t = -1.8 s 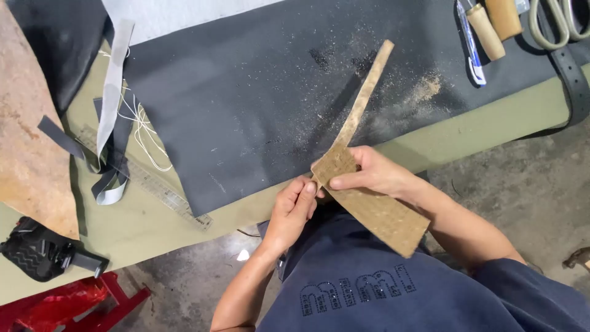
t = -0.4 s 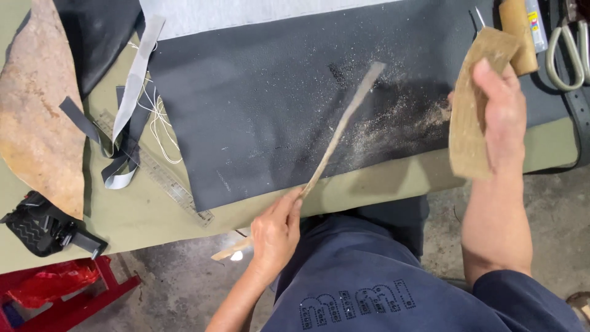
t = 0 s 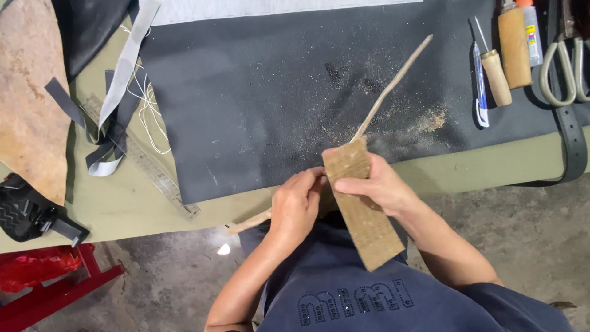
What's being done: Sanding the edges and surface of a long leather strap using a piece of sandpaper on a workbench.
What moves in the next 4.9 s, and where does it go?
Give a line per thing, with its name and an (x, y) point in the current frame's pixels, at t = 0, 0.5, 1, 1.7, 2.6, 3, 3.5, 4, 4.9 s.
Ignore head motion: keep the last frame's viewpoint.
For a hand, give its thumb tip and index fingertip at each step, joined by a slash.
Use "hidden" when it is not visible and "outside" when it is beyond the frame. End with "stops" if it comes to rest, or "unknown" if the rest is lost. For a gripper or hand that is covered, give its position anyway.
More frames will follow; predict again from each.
long tan leather strap: (356, 138) (312, 192) (342, 142) (280, 209) (278, 120) (302, 157) (305, 160) (303, 166) (371, 120)
brown sandpaper piece: (361, 203) (416, 145) (348, 214) (462, 88) (365, 207) (420, 211) (439, 190) (401, 177) (356, 196)
left hand: (323, 178)/(326, 174) (287, 213)/(290, 214) (308, 190)/(315, 204) (265, 228)/(270, 241) (304, 137)/(303, 121) (246, 143)/(242, 131) (210, 170)/(203, 162) (293, 172)/(293, 171) (305, 184)/(310, 196)
right hand: (329, 188)/(331, 161) (396, 118)/(408, 100) (308, 199)/(309, 180) (454, 43)/(470, 18) (348, 190)/(342, 186) (394, 197)/(389, 197) (411, 165)/(403, 166) (365, 164)/(373, 166) (321, 167)/(317, 152)

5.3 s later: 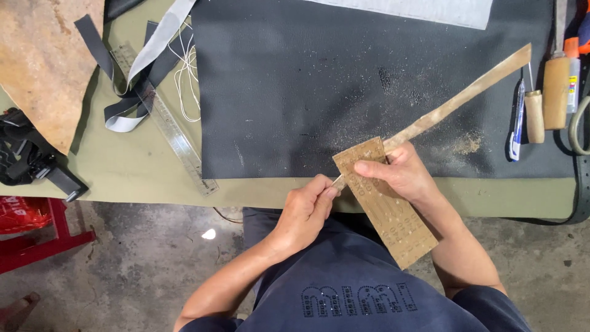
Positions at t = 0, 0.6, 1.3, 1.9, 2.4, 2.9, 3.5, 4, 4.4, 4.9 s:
long tan leather strap: (415, 129) (367, 156) (346, 153) (332, 167) (298, 193) (356, 135) (305, 172) (360, 134) (305, 183) (364, 148)
brown sandpaper piece: (384, 202) (406, 168) (429, 176) (376, 180) (490, 80) (355, 209) (510, 60) (352, 198) (465, 126) (354, 208)
left hand: (332, 190)/(337, 200) (344, 180)/(348, 188) (319, 181)/(324, 194) (306, 202)/(316, 212) (276, 221)/(285, 232) (317, 173)/(323, 190) (284, 183)/(292, 197) (323, 158)/(318, 177) (285, 193)/(287, 209) (320, 189)/(326, 200)
right hand: (356, 167)/(352, 155) (376, 139)/(375, 127) (409, 141)/(411, 132) (343, 150)/(341, 140) (492, 46)/(486, 43) (324, 183)/(318, 164) (510, 32)/(515, 55) (324, 167)/(317, 146) (468, 90)/(469, 84) (327, 178)/(329, 169)

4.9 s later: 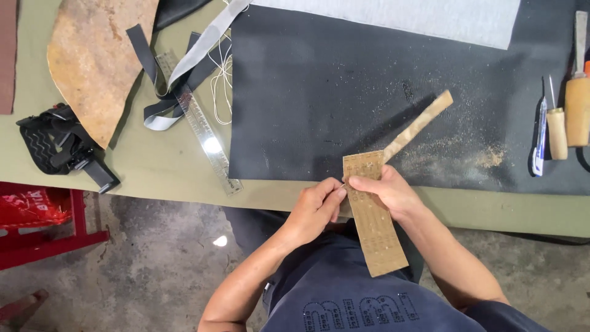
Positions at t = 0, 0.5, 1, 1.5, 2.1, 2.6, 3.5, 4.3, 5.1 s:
long tan leather strap: (385, 154) (328, 199) (347, 179) (331, 191) (342, 186) (336, 191) (366, 182) (345, 186) (316, 190)
brown sandpaper piece: (373, 213) (484, 142) (381, 220) (466, 142) (374, 214) (499, 123) (406, 192) (375, 204) (475, 147)
left hand: (341, 191)/(346, 202) (304, 216)/(311, 225) (337, 184)/(344, 175) (307, 202)/(317, 198) (336, 195)/(342, 195) (313, 210)/(320, 215) (337, 202)/(336, 213) (338, 193)/(339, 205) (303, 203)/(304, 217)
right hand: (347, 182)/(349, 173) (469, 128)/(471, 122) (359, 188)/(350, 160) (464, 110)/(467, 115) (348, 184)/(353, 173) (491, 100)/(491, 102) (382, 165)/(385, 153) (350, 182)/(353, 171) (474, 115)/(476, 107)

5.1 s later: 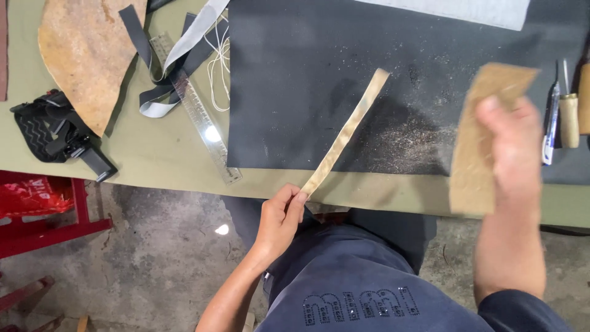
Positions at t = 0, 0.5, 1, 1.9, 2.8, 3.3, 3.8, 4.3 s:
long tan leather strap: (315, 181) (346, 176) (325, 184) (351, 187) (343, 171) (346, 184) (350, 162) (354, 174)
brown sandpaper piece: (479, 136) (392, 185) (458, 144) (392, 186) (451, 162) (429, 148) (404, 188) (413, 162)
left hand: (301, 194)/(303, 209) (329, 189)/(326, 202) (314, 193)/(315, 206) (339, 192)/(346, 201) (338, 177)/(349, 172) (344, 191)/(354, 182) (346, 164)/(356, 150) (349, 181)/(360, 173)
right hand: (480, 103)/(482, 94) (367, 153)/(367, 150) (456, 108)/(458, 104) (381, 152)/(384, 144) (451, 125)/(454, 110) (432, 112)/(429, 106) (394, 155)/(395, 144) (403, 125)/(415, 119)

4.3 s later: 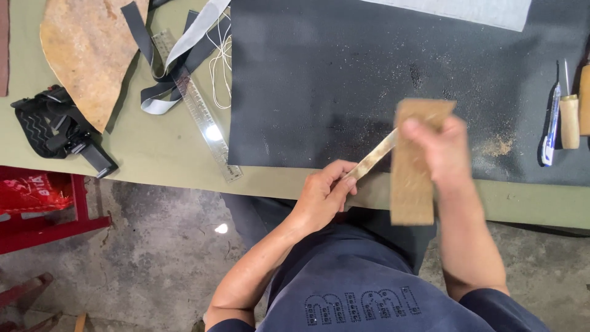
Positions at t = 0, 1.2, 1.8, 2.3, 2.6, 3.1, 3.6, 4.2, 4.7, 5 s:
long tan leather strap: (355, 173) (356, 179) (389, 134) (334, 188) (337, 172) (339, 187) (401, 134) (336, 192) (287, 206) (324, 174)
brown sandpaper piece: (414, 161) (416, 182) (382, 201) (435, 142) (388, 193) (437, 144) (383, 193) (425, 170) (527, 114) (429, 150)
left hand: (350, 180)/(362, 172) (347, 187)/(353, 198) (353, 174)/(359, 181) (322, 200)/(332, 210) (331, 178)/(343, 185) (333, 195)/(338, 208) (351, 179)/(353, 188) (327, 202)/(327, 220) (280, 217)/(291, 222) (321, 184)/(331, 189)
right hand: (405, 124)/(417, 119) (395, 142)/(404, 140) (354, 164)/(358, 156) (416, 93)/(426, 100) (365, 163)/(368, 150) (425, 105)/(430, 105) (358, 163)/(360, 154) (396, 135)/(396, 131) (530, 75)/(521, 81) (426, 135)/(426, 122)

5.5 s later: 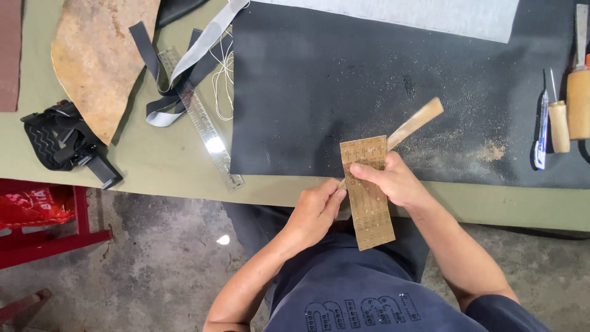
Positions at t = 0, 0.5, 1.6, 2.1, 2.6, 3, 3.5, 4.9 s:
long tan leather strap: (343, 184) (288, 206) (334, 207) (312, 200) (340, 190) (300, 204) (337, 191) (341, 190)
brown sandpaper piece: (367, 192) (490, 129) (393, 186) (423, 155) (368, 190) (495, 115) (366, 192) (405, 165)
left hand: (341, 191)/(344, 207) (280, 217)/(292, 224) (329, 215)/(333, 231) (308, 209)/(316, 219) (338, 198)/(340, 215) (291, 210)/(301, 220) (334, 198)/(336, 215) (319, 206)/(328, 217)
right hand: (350, 168)/(350, 163) (494, 93)/(493, 108) (369, 166)/(366, 152) (420, 138)/(421, 130) (349, 175)/(351, 163) (487, 85)/(495, 85) (340, 173)/(345, 167) (381, 147)/(384, 134)

